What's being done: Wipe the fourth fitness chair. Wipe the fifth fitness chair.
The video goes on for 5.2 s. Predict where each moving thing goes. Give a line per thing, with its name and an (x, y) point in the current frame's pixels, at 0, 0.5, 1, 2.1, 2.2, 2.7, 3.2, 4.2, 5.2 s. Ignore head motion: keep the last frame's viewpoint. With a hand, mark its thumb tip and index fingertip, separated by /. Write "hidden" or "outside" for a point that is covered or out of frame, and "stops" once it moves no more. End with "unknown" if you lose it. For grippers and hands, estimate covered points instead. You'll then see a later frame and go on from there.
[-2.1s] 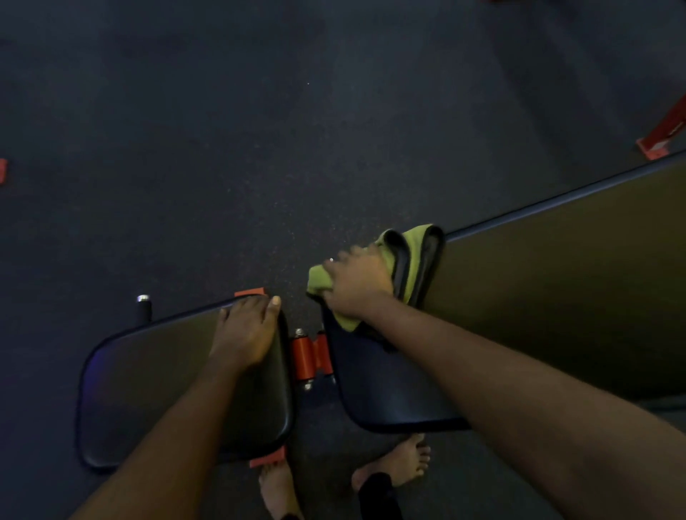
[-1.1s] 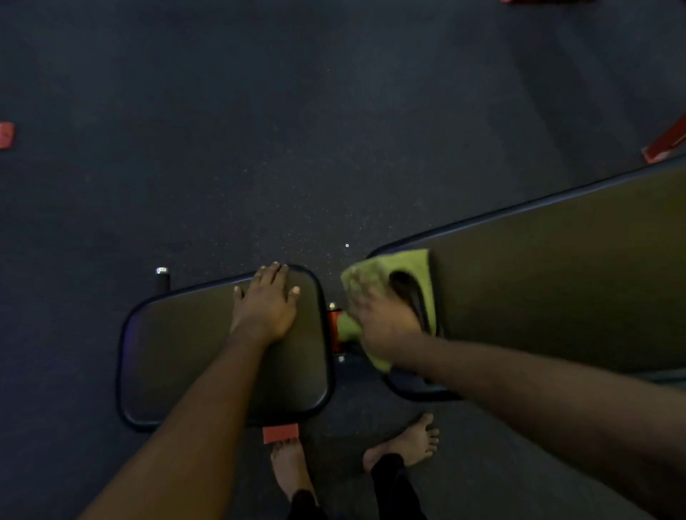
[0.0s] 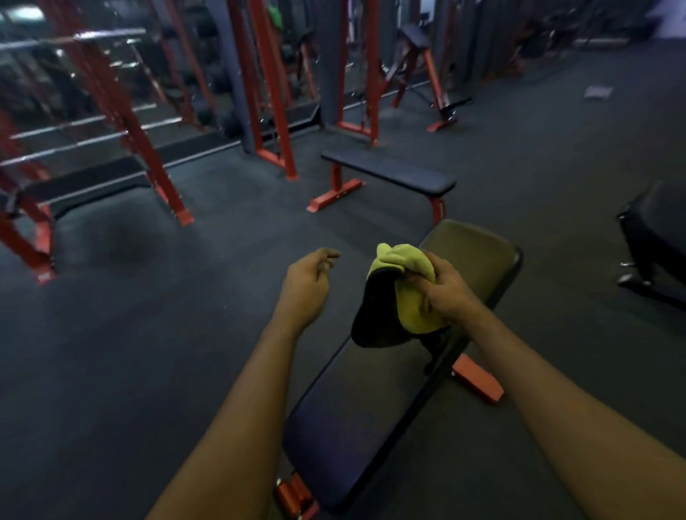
yellow-green towel with dark trim: (399, 294) (568, 217) (547, 154) (461, 145) (453, 150) (432, 176) (444, 181) (432, 184) (413, 179)
left hand: (322, 264)/(338, 258) (541, 197)/(538, 180) (550, 126)/(543, 125) (448, 138)/(446, 137) (441, 146)/(439, 144) (423, 168)/(422, 168) (421, 166)/(422, 168) stops
right hand: (400, 275)/(401, 259) (599, 183)/(582, 179) (580, 139)/(575, 138) (475, 143)/(473, 140) (467, 150)/(466, 147) (433, 173)/(445, 171) (448, 173)/(458, 175) (434, 178)/(444, 180) (414, 176)/(423, 177)

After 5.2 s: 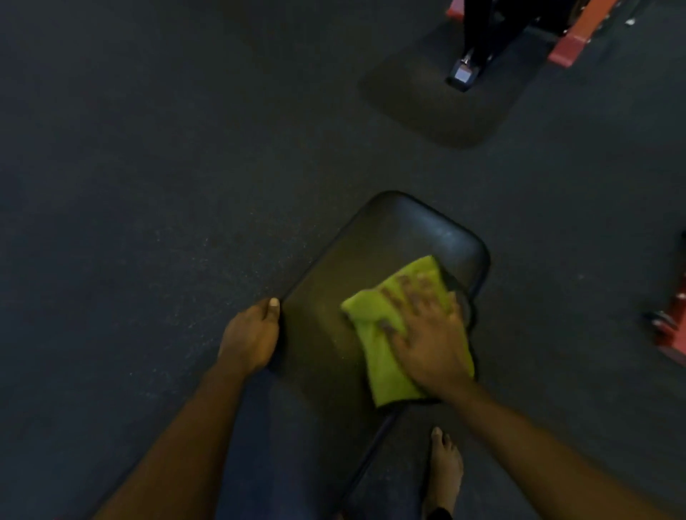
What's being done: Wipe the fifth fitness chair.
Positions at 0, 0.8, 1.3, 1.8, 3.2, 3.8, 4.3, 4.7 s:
yellow-green towel with dark trim: (407, 330) (369, 289) (366, 334) (372, 365) (211, 518) outside outside (209, 501)
left hand: (272, 299)/(273, 306) (227, 348)/(234, 345) (198, 376)/(210, 370) (194, 393)/(198, 379) (79, 513)/(108, 485) outside outside outside
right hand: (385, 324)/(388, 291) (339, 268)/(353, 244) (335, 309)/(347, 280) (345, 350)/(353, 319) outside/(173, 462) outside outside (157, 486)/(196, 435)

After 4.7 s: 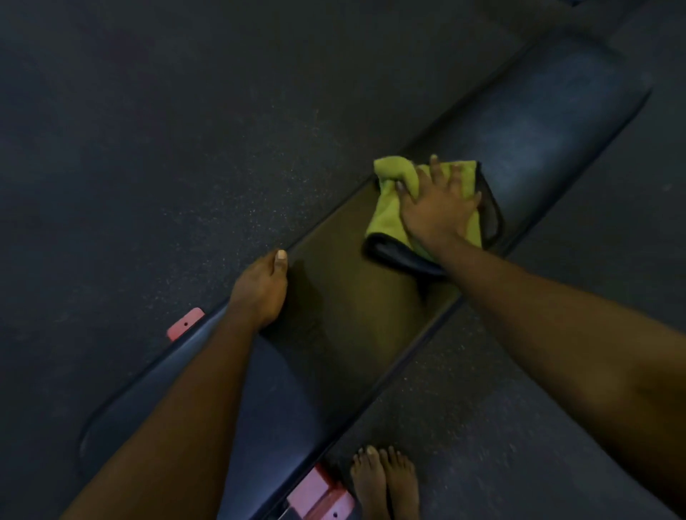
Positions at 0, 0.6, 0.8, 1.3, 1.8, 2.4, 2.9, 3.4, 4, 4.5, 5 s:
yellow-green towel with dark trim: (426, 214) (439, 247) (369, 232) (373, 263) (342, 374) (241, 488) (133, 474) (136, 442) (230, 499) (233, 507) (385, 339)
left hand: (281, 251)/(279, 253) (278, 260)/(274, 261) (253, 273)/(256, 279) (218, 305)/(225, 309) (126, 381)/(143, 373) (72, 440)/(99, 412) outside/(15, 480) outside/(11, 465) (100, 442)/(109, 406) (154, 415)/(158, 378) (261, 330)/(258, 299)
right hand: (398, 187)/(413, 171) (412, 224)/(425, 204) (334, 217)/(345, 193) (343, 240)/(356, 217) (313, 374)/(315, 331) (212, 485)/(222, 429) (77, 499)/(97, 434) (65, 447)/(102, 385) (220, 477)/(256, 434) (229, 496)/(290, 471) (416, 322)/(465, 323)

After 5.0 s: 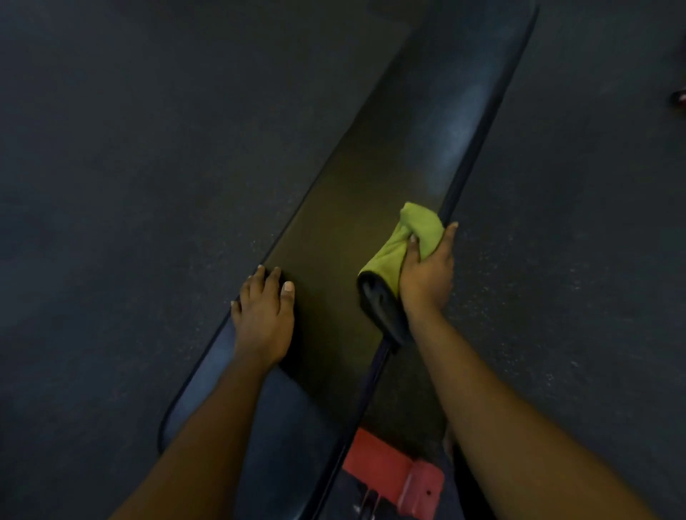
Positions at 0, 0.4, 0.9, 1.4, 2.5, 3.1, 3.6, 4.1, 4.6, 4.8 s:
yellow-green towel with dark trim: (397, 263) (416, 221) (449, 155) (486, 78) (452, 9) (396, 74) (382, 100) (333, 177) (245, 317) (217, 374)
left hand: (286, 282)/(276, 266) (348, 173)/(333, 168) (377, 124)/(358, 128) (411, 54)/(392, 62) (399, 33)/(400, 50) (357, 98)/(364, 114) (320, 161)/(324, 174) (253, 273)/(251, 281) (183, 463)/(181, 470) outside/(218, 506)
right hand: (416, 234)/(458, 221) (430, 198)/(474, 187) (466, 134)/(502, 125) (506, 55)/(536, 53) outside/(428, 0) (372, 67)/(374, 79) (346, 100)/(357, 107) (293, 189)/(304, 188) (193, 343)/(209, 326) (161, 415)/(168, 390)

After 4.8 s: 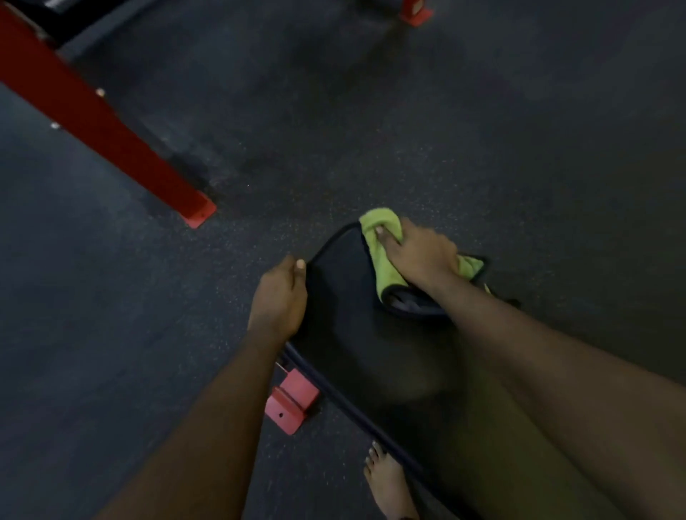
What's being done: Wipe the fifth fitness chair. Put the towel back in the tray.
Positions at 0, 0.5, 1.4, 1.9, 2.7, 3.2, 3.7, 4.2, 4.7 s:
yellow-green towel with dark trim: (407, 268) (340, 314) outside hidden hidden hidden hidden hidden hidden
left hand: (301, 261)/(307, 274) (251, 323)/(261, 329) outside unknown
right hand: (381, 226)/(400, 223) (289, 351)/(278, 318) outside unknown

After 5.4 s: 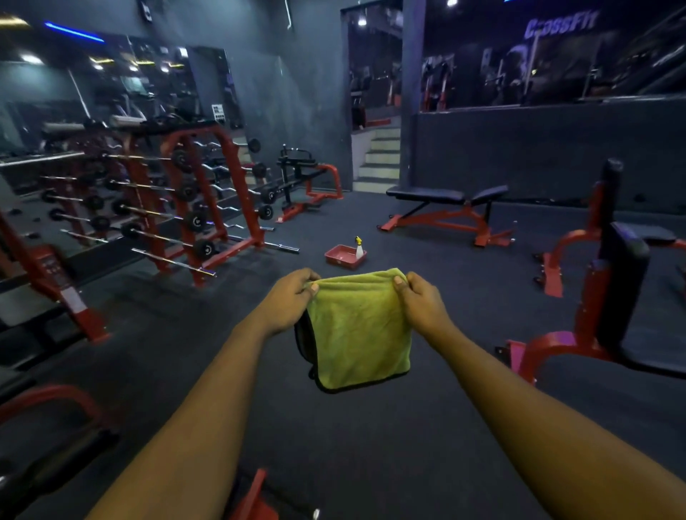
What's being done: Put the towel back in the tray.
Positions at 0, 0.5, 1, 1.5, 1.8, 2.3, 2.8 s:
yellow-green towel with dark trim: (358, 328) (358, 228) (342, 191) (334, 172) (327, 171) (328, 175) (336, 200)
left hand: (316, 285)/(321, 286) (330, 208)/(330, 211) (324, 177)/(324, 180) (320, 163)/(320, 164) (315, 163)/(315, 165) (320, 169)/(320, 170) (329, 195)/(330, 197)
right hand: (397, 277)/(402, 294) (377, 199)/(379, 205) (355, 173)/(358, 179) (345, 160)/(346, 163) (337, 162)/(338, 164) (339, 171)/(340, 171) (346, 199)/(346, 200)

